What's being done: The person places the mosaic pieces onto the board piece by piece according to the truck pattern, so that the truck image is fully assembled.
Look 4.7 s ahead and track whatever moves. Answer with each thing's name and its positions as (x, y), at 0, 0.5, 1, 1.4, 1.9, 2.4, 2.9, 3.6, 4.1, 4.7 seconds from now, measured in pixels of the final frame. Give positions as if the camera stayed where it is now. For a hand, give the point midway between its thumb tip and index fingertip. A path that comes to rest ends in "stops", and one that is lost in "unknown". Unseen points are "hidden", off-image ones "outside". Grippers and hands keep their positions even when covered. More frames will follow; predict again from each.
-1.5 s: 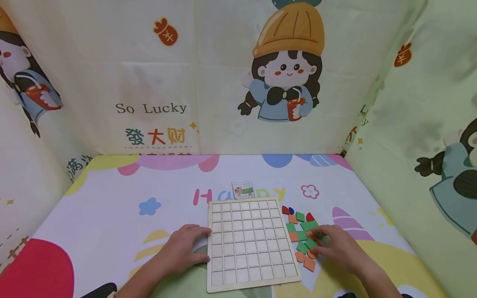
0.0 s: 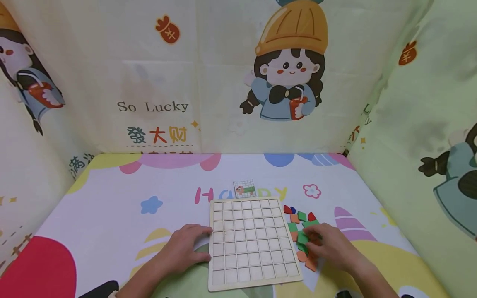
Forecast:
green square mosaic tile: (303, 238) (294, 240) (289, 240) (287, 241) stops
right hand: (305, 243) (297, 243) (291, 243) (289, 244) (288, 246) (289, 246) (288, 245) (288, 245) (287, 245) (305, 233)

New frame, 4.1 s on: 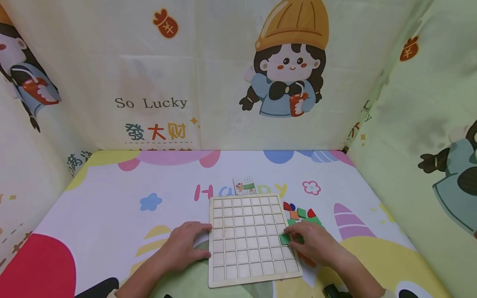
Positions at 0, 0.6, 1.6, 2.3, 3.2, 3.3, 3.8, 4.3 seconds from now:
green square mosaic tile: hidden (319, 229) (320, 228) (320, 229) (311, 225) (309, 225) (304, 227) (295, 228)
right hand: (287, 242) (305, 230) (322, 231) (323, 233) (314, 231) (313, 232) (308, 231) (296, 235)

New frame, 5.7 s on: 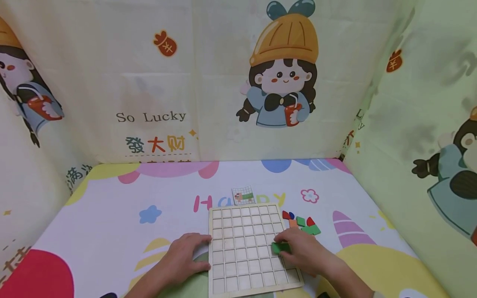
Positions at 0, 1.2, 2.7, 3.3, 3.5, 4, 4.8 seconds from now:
right hand: (276, 252) (277, 253) (296, 233) (312, 231) (313, 232) (314, 235) (318, 236)

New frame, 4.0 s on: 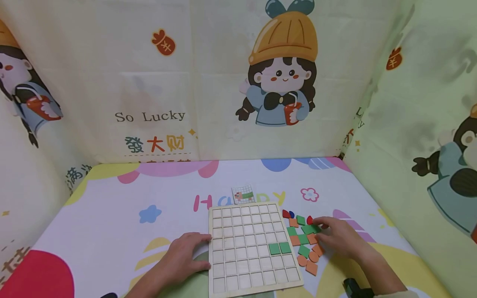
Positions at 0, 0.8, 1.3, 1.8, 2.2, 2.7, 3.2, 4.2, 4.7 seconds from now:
green square mosaic tile: (315, 228) (315, 228) (315, 228) (314, 226) (316, 225) (316, 225) (315, 226) (298, 230) (289, 234)
right hand: (314, 233) (318, 234) (315, 232) (314, 229) (317, 227) (318, 228) (318, 229) (301, 234) (290, 238)

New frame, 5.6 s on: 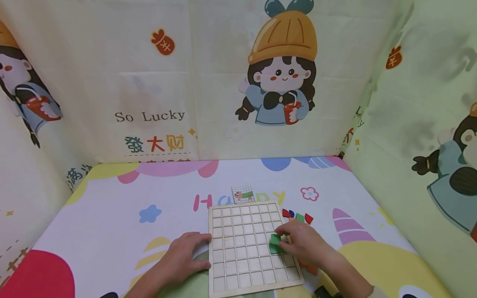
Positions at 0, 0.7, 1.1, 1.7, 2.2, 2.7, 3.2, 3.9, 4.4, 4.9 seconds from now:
green square mosaic tile: (275, 239) (266, 246) (264, 247) stops
right hand: (276, 242) (268, 249) (267, 251) (265, 251) (266, 250) (265, 250) (280, 236) (297, 232) (303, 232) (304, 231)

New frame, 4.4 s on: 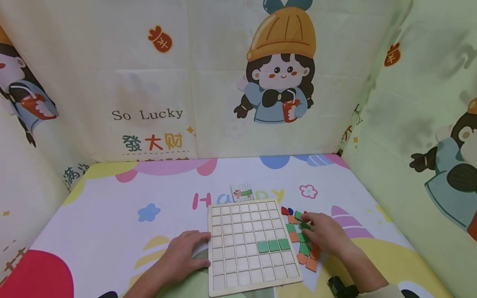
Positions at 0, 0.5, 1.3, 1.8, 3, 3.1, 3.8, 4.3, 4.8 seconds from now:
green square mosaic tile: (304, 226) (303, 226) (303, 226) (303, 225) (297, 227) (294, 227) (281, 229) (274, 233) (264, 235)
right hand: (302, 230) (304, 228) (303, 229) (305, 230) (299, 230) (297, 229) (282, 232) (275, 234) (264, 237)

